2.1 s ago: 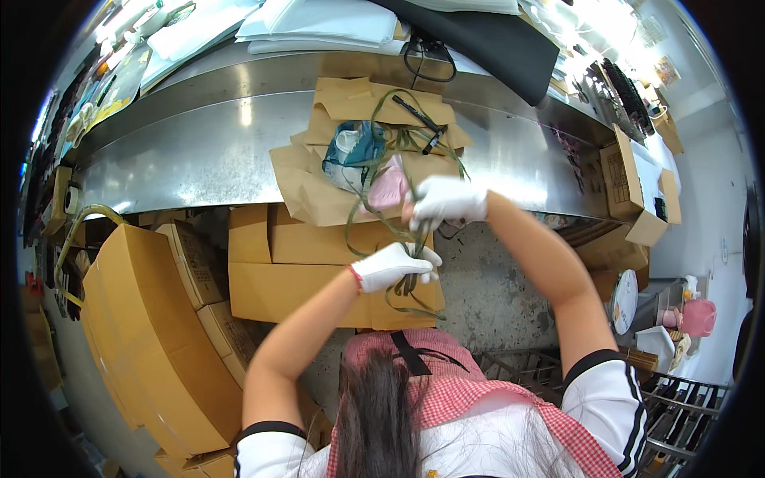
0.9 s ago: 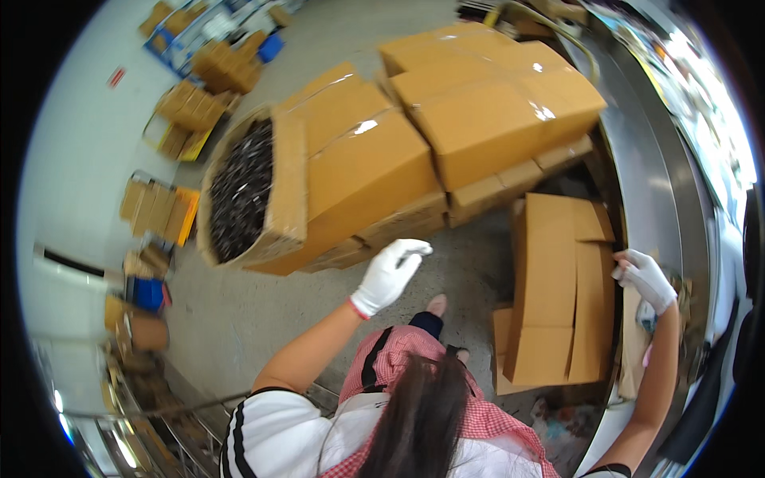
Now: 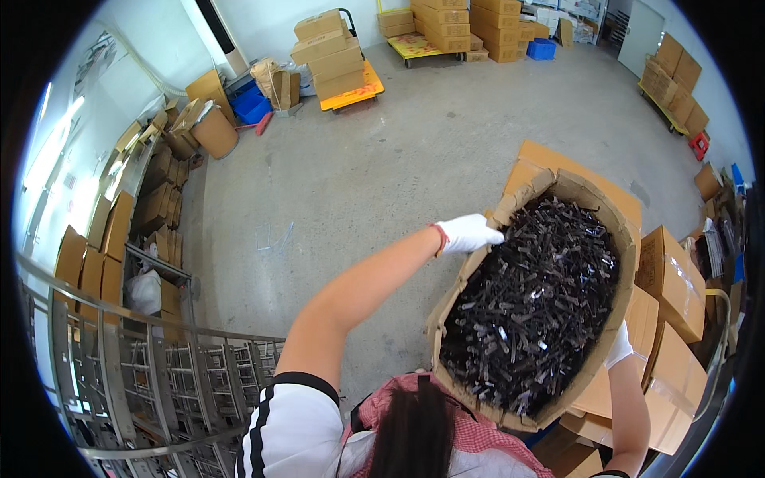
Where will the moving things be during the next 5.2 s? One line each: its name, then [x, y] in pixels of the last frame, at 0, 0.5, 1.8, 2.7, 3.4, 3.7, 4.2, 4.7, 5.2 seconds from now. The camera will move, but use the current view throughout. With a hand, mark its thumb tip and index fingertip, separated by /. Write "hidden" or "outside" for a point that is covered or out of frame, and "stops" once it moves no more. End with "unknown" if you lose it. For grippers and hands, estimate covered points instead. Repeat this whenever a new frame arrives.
large worn open cardboard box: [534, 301] [499, 260] [229, 111] [198, 111] [179, 113] [186, 114] [181, 112] hidden hidden
heap of dark plastic scraps: [532, 305] [500, 262] [228, 110] [198, 110] [179, 113] [186, 113] [181, 112] hidden hidden
shallow empty cardboard tray: [188, 116] [188, 116] [188, 116] [188, 116] [188, 116] [188, 116] [187, 118] [199, 106] [203, 105]
left hand: [500, 241]/[483, 248] [449, 243]/[445, 261] [222, 126]/[222, 131] [188, 120]/[190, 123] [168, 117]/[170, 118] [163, 124]/[163, 125] [172, 133]/[174, 129] [178, 120]/[182, 117] [180, 110]/[182, 110]

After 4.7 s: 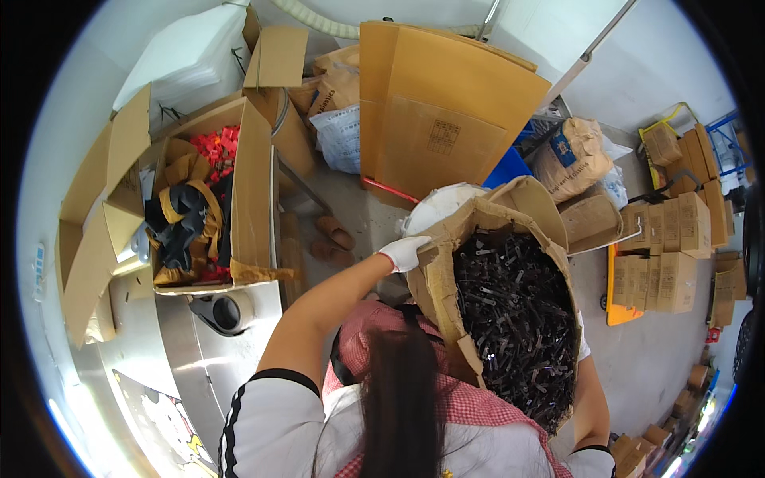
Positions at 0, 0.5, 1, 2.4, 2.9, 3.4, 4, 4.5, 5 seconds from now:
large worn open cardboard box: hidden hidden hidden [538, 353] [581, 415] [581, 423] [620, 393] [652, 358] [656, 338]
heap of dark plastic scraps: hidden hidden hidden [531, 360] [578, 417] [580, 427] [619, 398] [652, 363] [657, 342]
shallow empty cardboard tray: [500, 213] [612, 225] stops
brown paper sack with blue print: [336, 90] [336, 90] [345, 64] [558, 8] [747, 251] [651, 340] [639, 310] [654, 271] [648, 244]
left hand: [418, 259]/[429, 238] [350, 100]/[351, 97] [346, 69]/[344, 70] unknown

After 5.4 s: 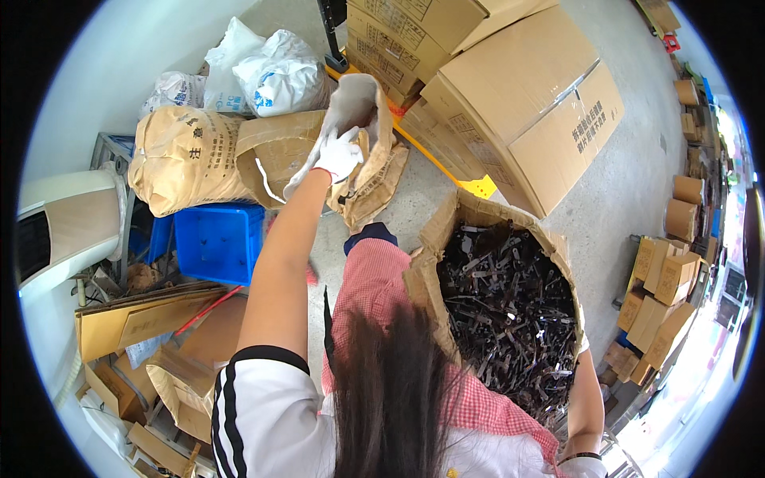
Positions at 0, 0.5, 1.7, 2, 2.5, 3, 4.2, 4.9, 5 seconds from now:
large worn open cardboard box: [500, 305] [496, 307] [480, 301] [487, 293] [459, 280] [440, 235] [367, 197] [537, 237] [603, 284]
heap of dark plastic scraps: [507, 314] [505, 318] [485, 292] [484, 283] [449, 273] [418, 214] [334, 151] hidden hidden
brown paper sack with blue print: [365, 149] [367, 160] [389, 224] [392, 220] [392, 217] [375, 205] [353, 159] [411, 138] [421, 144]
left hand: [352, 156]/[355, 157] [368, 176]/[371, 174] [378, 307]/[379, 306] [385, 308]/[380, 310] [388, 305]/[387, 302] [377, 285]/[372, 286] [341, 233]/[344, 225] [360, 237]/[365, 225] [366, 234]/[368, 221]
right hand: [568, 288]/[549, 282] [562, 285]/[543, 281] [511, 246]/[497, 257] [502, 230]/[494, 240] [472, 214]/[486, 211] [462, 183]/[466, 181] [420, 244]/[372, 212] [560, 325]/[547, 308] [607, 363]/[618, 332]

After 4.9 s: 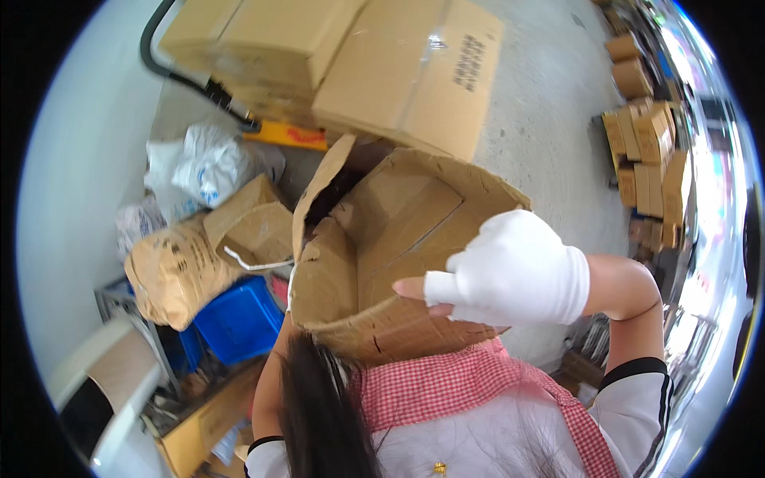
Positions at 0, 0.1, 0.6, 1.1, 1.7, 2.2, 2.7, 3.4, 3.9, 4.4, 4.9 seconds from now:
large worn open cardboard box: [400, 251] [480, 252] [635, 296] [650, 291] [668, 263] [681, 252] [681, 256] [680, 269] [672, 267] [671, 273] [672, 275]
brown paper sack with blue print: [332, 179] [343, 179] [422, 184] hidden hidden hidden hidden hidden hidden hidden hidden
left hand: [336, 275]/[335, 264] [340, 271]/[336, 260] [411, 214]/[397, 214] [550, 171]/[543, 166] [663, 239]/[656, 242] [670, 228]/[667, 229] [681, 241]/[680, 242] [671, 258]/[670, 260] [672, 266]/[671, 265] [672, 274]/[671, 274] [673, 276]/[672, 276]
right hand: [447, 302]/[436, 292] [533, 303]/[514, 283] [635, 310]/[635, 307] [653, 290]/[651, 292] [681, 270]/[682, 270] [695, 255]/[694, 259] [687, 271]/[687, 274] [685, 284]/[685, 286] [679, 291]/[678, 296] [680, 289]/[679, 291] [684, 281]/[684, 280]

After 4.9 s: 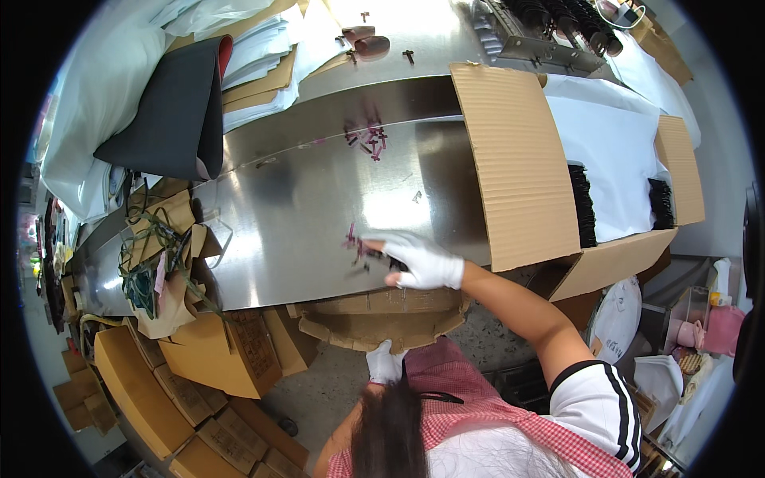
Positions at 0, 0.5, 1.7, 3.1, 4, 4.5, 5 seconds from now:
large worn open cardboard box: [380, 315] [366, 322] [319, 338] [322, 358] [362, 233] [368, 193] [368, 193]
small pink and black plastic pieces: [373, 249] [360, 148] [307, 336] [328, 351] [368, 263] [381, 227] [381, 227]
left hand: [388, 340]/[390, 332] [369, 348]/[371, 340] [351, 371]/[345, 361] [350, 420]/[349, 412] [371, 357]/[391, 347] [597, 279]/[622, 240] [620, 252]/[625, 215]
right hand: [383, 277]/[369, 236] [365, 159]/[371, 127] [292, 345]/[283, 318] [456, 383]/[458, 374] unknown

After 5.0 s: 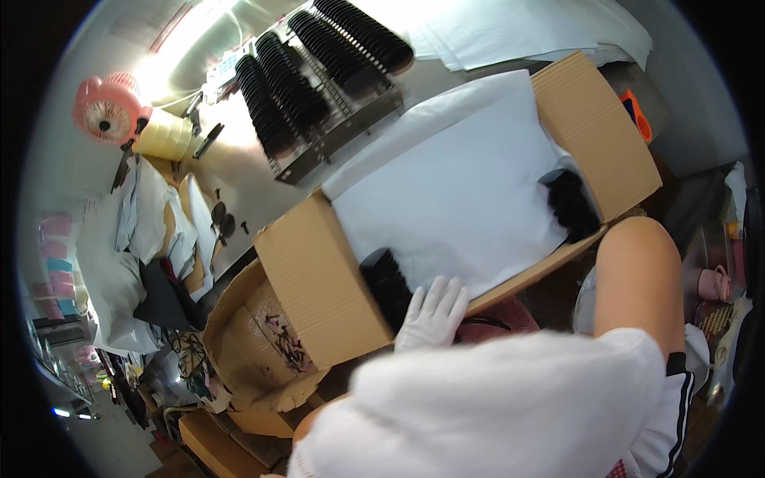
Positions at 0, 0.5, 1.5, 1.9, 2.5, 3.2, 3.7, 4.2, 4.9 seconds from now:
small stack of dark lenses: hidden [384, 86] [348, 100] [382, 148] [369, 122] [361, 123] [364, 126] [367, 128] [376, 125]
small stack of dark lenses: hidden [401, 46] [360, 40] [364, 48] [346, 37] [346, 37] [339, 36] [329, 19] [330, 19]
left hand: [459, 327]/[461, 287] [400, 133]/[387, 96] [366, 132]/[345, 113] [368, 117]/[373, 120] [377, 124]/[375, 120] [376, 111]/[372, 112] [375, 122]/[376, 115] [367, 105]/[361, 100] [384, 122]/[374, 113]
right hand: [508, 465]/[478, 464] [411, 38]/[405, 22] [377, 55]/[362, 37] [373, 66]/[374, 39] [365, 73]/[337, 62] [352, 34]/[349, 13] [345, 50]/[329, 32] [351, 30]/[333, 22] [329, 28]/[326, 13]

